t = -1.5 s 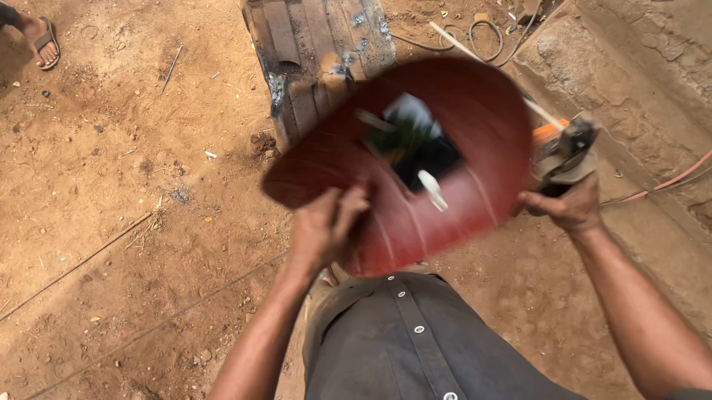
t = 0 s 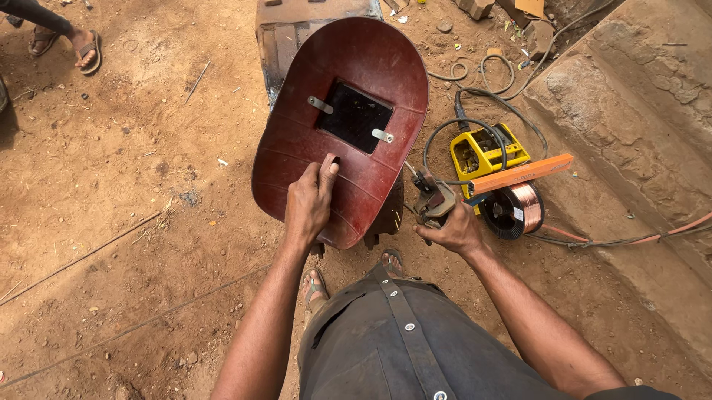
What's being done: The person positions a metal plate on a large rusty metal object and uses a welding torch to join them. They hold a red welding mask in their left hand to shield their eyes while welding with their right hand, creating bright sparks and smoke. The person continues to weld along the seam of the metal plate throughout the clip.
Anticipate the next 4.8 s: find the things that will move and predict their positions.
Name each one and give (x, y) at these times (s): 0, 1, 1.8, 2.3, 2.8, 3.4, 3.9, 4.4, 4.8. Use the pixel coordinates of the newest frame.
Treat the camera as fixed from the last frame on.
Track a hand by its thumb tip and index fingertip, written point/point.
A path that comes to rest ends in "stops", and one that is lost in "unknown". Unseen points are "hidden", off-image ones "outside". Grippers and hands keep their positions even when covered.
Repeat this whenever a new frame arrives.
red handheld welding mask: (340, 133) (252, 128) (329, 138) (265, 125) (250, 138) (244, 122) (263, 115) (322, 124) (331, 125)
welding torch (electrode holder with rod): (434, 202) (432, 201) (429, 201) (438, 197) (445, 197) (440, 213) (422, 211) (418, 209) (413, 212)
left hand: (332, 166)/(329, 187) (262, 161)/(274, 188) (323, 169)/(318, 194) (275, 158)/(285, 183) (262, 163)/(268, 191) (259, 148)/(267, 174) (267, 144)/(275, 172) (314, 151)/(308, 170) (321, 153)/(315, 171)
right hand: (416, 229)/(436, 187) (414, 230)/(434, 191) (412, 230)/(429, 192) (413, 225)/(430, 198) (423, 226)/(436, 198) (417, 241)/(433, 204) (402, 234)/(422, 196) stops

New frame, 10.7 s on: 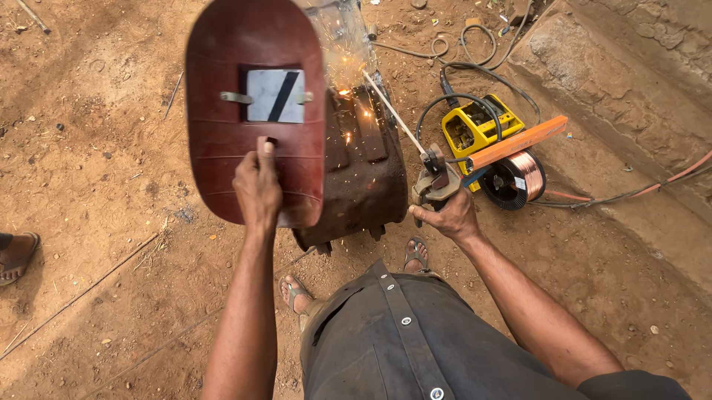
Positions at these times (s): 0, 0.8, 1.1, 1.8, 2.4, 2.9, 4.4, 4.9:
red handheld welding mask: (258, 111) (245, 120) (284, 119) (319, 124) (320, 123) (234, 120) (267, 125) (237, 164)
welding torch (electrode holder with rod): (437, 183) (420, 186) (417, 185) (418, 185) (423, 183) (436, 180) (462, 167) (514, 125)
left hand: (263, 141)/(273, 170) (255, 150)/(263, 177) (285, 151)/(286, 179) (314, 153)/(310, 175) (315, 153)/(311, 180) (246, 151)/(259, 179) (271, 154)/(277, 186) (258, 192)/(275, 212)
right hand: (411, 210)/(427, 176) (403, 215)/(419, 178) (401, 214)/(416, 177) (400, 215)/(419, 178) (403, 214)/(422, 179) (411, 207)/(424, 188) (429, 190)/(440, 179) (502, 142)/(495, 135)

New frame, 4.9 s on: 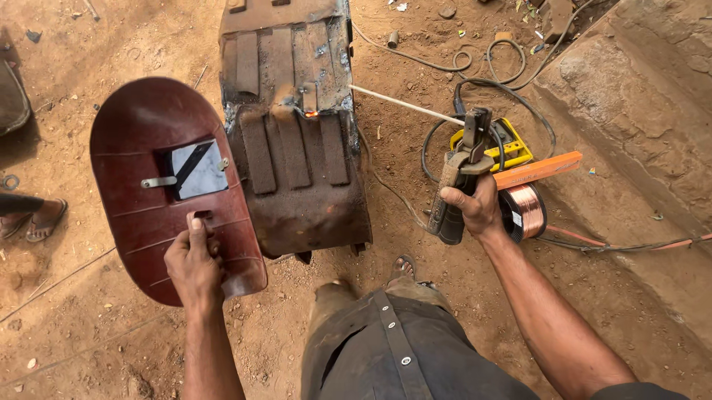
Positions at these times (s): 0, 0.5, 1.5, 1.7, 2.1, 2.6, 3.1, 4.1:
red handheld welding mask: (178, 191) (209, 158) (266, 140) (291, 130) (337, 118) (336, 125) (336, 126) (257, 155)
welding torch (electrode holder with rod): (465, 172) (470, 110) (435, 92) stops
left hand: (195, 219)/(217, 238) (228, 188)/(248, 207) (296, 165)/(308, 186) (313, 156)/(321, 186) (352, 146)/(347, 170) (351, 151)/(346, 174) (351, 151)/(347, 174) (286, 172)/(304, 197)
right hand: (445, 191)/(450, 178) (459, 125)/(454, 121) (432, 107)/(427, 103) (430, 106)/(424, 101) (426, 111)/(422, 107) (425, 111)/(418, 103) stops

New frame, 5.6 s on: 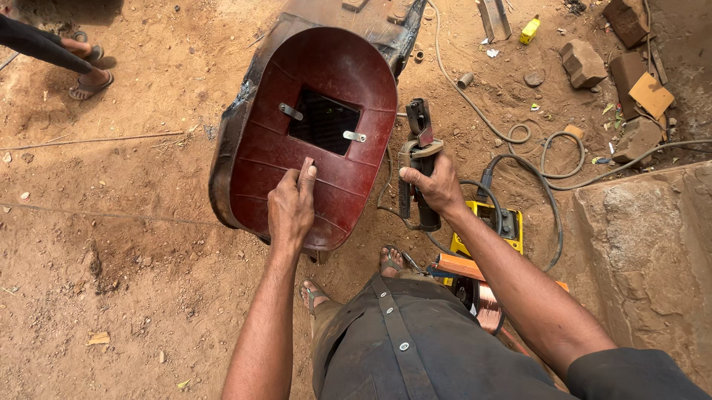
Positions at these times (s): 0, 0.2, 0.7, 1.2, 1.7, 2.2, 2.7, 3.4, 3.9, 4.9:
red handheld welding mask: (315, 137) (314, 138) (236, 132) (268, 130) (312, 134) (313, 136) (293, 133) (272, 133) (306, 139) (177, 137)
welding torch (electrode holder with rod): (422, 157) (422, 157) (428, 154) (421, 158) (419, 158) (420, 157) (423, 155) (421, 157) (419, 155) (481, 102)
left hand: (311, 167)/(311, 188) (309, 167)/(311, 189) (250, 160)/(264, 184) (274, 162)/(281, 189) (309, 165)/(311, 188) (309, 166)/(311, 188) (291, 165)/(296, 183) (277, 163)/(282, 194) (303, 170)/(306, 195) (193, 173)/(211, 194)
right hand: (401, 172)/(414, 160) (401, 171)/(415, 158) (407, 168)/(421, 154) (400, 172)/(412, 160) (399, 173)/(411, 160) (399, 171)/(413, 160) (402, 167)/(415, 157) (399, 169)/(414, 159) (397, 167)/(412, 158) (465, 110)/(482, 111)

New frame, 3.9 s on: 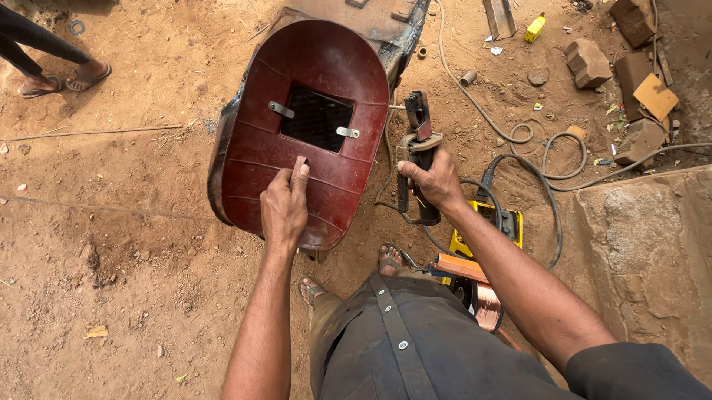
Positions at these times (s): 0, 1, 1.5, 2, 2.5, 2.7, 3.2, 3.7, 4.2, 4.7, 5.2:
red handheld welding mask: (306, 133) (173, 130) (224, 99) (218, 104) (182, 104) (166, 111) (131, 121) (122, 74) (136, 26) (209, 65) (223, 81)
welding torch (electrode holder with rod): (421, 152) (486, 100) (472, 69) (463, 56) (497, 26) (501, 31) (403, 118) (266, 179) (249, 142) (266, 172) (261, 157)
left hand: (303, 166)/(305, 190) (190, 167)/(207, 189) (235, 136)/(245, 161) (240, 140)/(251, 162) (209, 141)/(228, 158) (190, 148)/(211, 164) (147, 159)/(164, 175) (127, 119)/(146, 138) (132, 73)/(151, 96) (169, 95)/(194, 103) (181, 106)/(200, 116)
right hand: (398, 164)/(413, 154) (469, 107)/(486, 108) (470, 64)/(463, 81) (466, 50)/(452, 73) (531, 1)/(489, 34) (528, 30)/(487, 55) (404, 134)/(400, 140) (253, 200)/(280, 177) (233, 159)/(273, 148) (269, 162)/(291, 152) (290, 173)/(285, 180)

